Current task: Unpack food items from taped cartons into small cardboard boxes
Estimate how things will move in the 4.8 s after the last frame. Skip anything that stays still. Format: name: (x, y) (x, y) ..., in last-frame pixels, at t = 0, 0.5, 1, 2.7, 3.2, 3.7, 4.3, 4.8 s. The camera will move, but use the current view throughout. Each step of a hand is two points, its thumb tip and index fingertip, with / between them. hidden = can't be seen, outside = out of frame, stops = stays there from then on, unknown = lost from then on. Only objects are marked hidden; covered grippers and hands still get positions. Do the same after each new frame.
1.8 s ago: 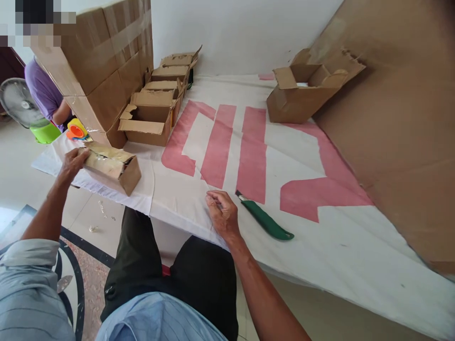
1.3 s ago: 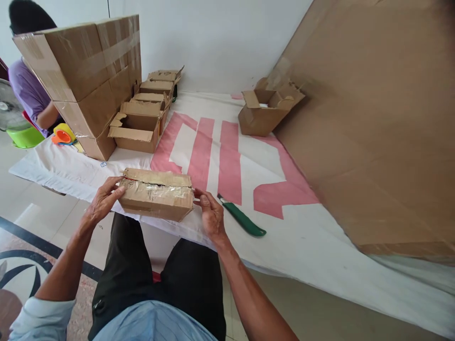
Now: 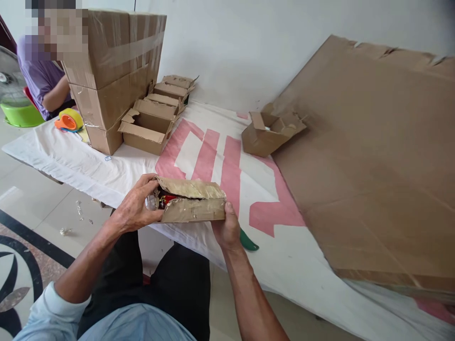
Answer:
taped cardboard carton with torn flaps: (189, 201) (185, 199) (180, 197) (168, 192) (168, 192) (168, 192) (169, 193) (165, 185)
green utility knife: (245, 240) (245, 240) (234, 223) hidden (233, 181) (282, 183) (224, 187) (290, 191)
red rice cracker bag: (166, 200) (160, 194) hidden hidden hidden (147, 180) (161, 180) (172, 180)
left hand: (162, 210)/(167, 195) (149, 206)/(160, 195) (149, 196)/(160, 184) (137, 191)/(149, 178) (139, 190)/(150, 179) (140, 193)/(150, 179) (140, 195)/(151, 181) (139, 191)/(148, 165)
right hand: (227, 199)/(206, 189) (223, 205)/(204, 193) (228, 224)/(234, 223) unknown

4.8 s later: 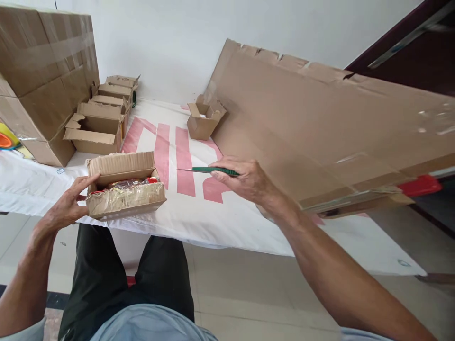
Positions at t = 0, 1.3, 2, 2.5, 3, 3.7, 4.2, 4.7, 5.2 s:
taped cardboard carton with torn flaps: (126, 189) (129, 196) (132, 199) (134, 202) (136, 205) (147, 206) hidden hidden hidden
green utility knife: (215, 170) (191, 210) stops
red rice cracker bag: (129, 183) (128, 191) (131, 195) (133, 196) (134, 198) (148, 199) hidden hidden hidden
small bluish tape scrap: (60, 170) (60, 170) (60, 170) (60, 170) (60, 170) (62, 178) (32, 169) (21, 154) (41, 164)
left hand: (98, 203)/(103, 174) (109, 211)/(102, 171) (113, 219)/(101, 174) (117, 226)/(99, 176) (96, 200)/(87, 178) (66, 182)/(67, 180) (33, 171)/(38, 174) (25, 161)/(24, 159) (41, 165)/(41, 171)
right hand: (207, 173)/(202, 174) (155, 195)/(154, 176) (151, 183)/(151, 189) (153, 185)/(154, 190) (151, 186)/(153, 189) (169, 190)/(170, 196) unknown

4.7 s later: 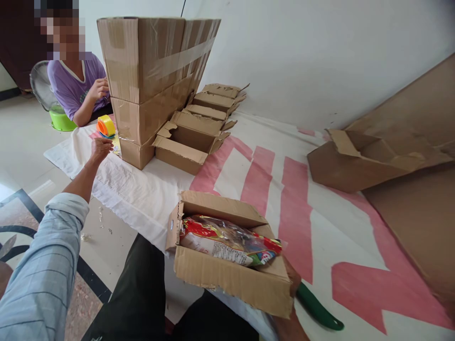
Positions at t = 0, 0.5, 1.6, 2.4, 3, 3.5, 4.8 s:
red rice cracker bag: hidden hidden (215, 225) (303, 236) (344, 299) (244, 186) (233, 152)
small bluish tape scrap: (113, 140) (131, 158) hidden hidden hidden hidden hidden
left hand: (114, 146)/(113, 145) (129, 157)/(127, 163) (197, 238)/(197, 188) (203, 240)/(192, 186) (311, 322)/(285, 250) (242, 221)/(217, 175) (211, 187)/(209, 157)

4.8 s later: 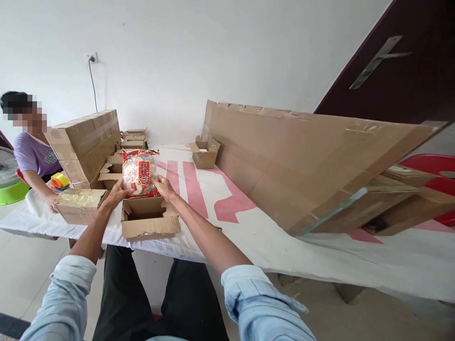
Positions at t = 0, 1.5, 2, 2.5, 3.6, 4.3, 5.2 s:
red rice cracker bag: (140, 173) (143, 164) (105, 137) (134, 178) (125, 189) (122, 183) (119, 183)
left hand: (137, 192)/(133, 179) (138, 181)/(134, 170) (109, 156)/(95, 143) (121, 181)/(122, 174) (115, 187)/(116, 184) (114, 179)/(118, 178) (115, 175)/(115, 172)
right hand: (148, 177)/(155, 182) (156, 168)/(155, 173) (159, 197)/(161, 192) (168, 189)/(165, 197) (168, 200)/(171, 211) stops

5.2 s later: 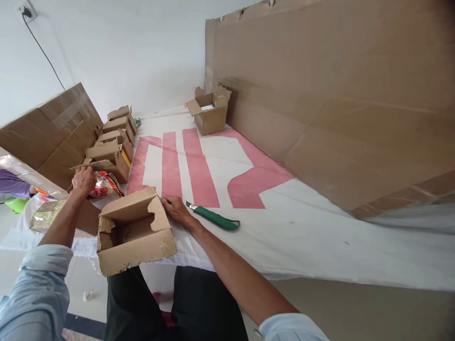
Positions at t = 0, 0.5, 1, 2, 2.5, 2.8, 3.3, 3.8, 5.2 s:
taped cardboard carton with torn flaps: (135, 232) (136, 230) (140, 233) (143, 240) (144, 240) (142, 240) (140, 237) (139, 234) (141, 226)
red rice cracker bag: (102, 185) (103, 183) (101, 183) (108, 162) (109, 160) (109, 163) (109, 162) (110, 162) (106, 166)
left hand: (93, 178)/(94, 173) (100, 182)/(91, 172) (113, 192)/(94, 182) (121, 166)/(104, 159) (122, 166)/(106, 158) (120, 170)/(107, 160) (118, 168)/(111, 163) (114, 173)/(108, 160) (130, 260)/(129, 254)

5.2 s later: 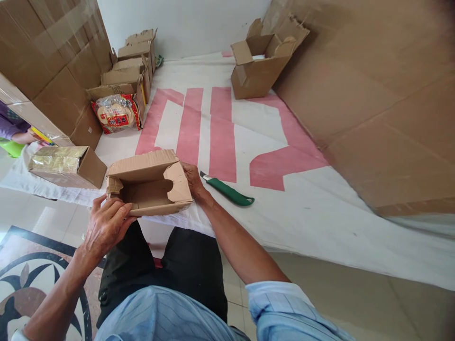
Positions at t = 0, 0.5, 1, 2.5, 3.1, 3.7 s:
taped cardboard carton with torn flaps: (149, 185) (145, 183) (142, 182) hidden (103, 133) (103, 133)
carton sealed with yellowish tape: (68, 166) (68, 166) (68, 166) (68, 166) (69, 169) (112, 178)
left hand: (134, 214)/(133, 209) (126, 209)/(125, 207) (123, 206)/(126, 205) unknown

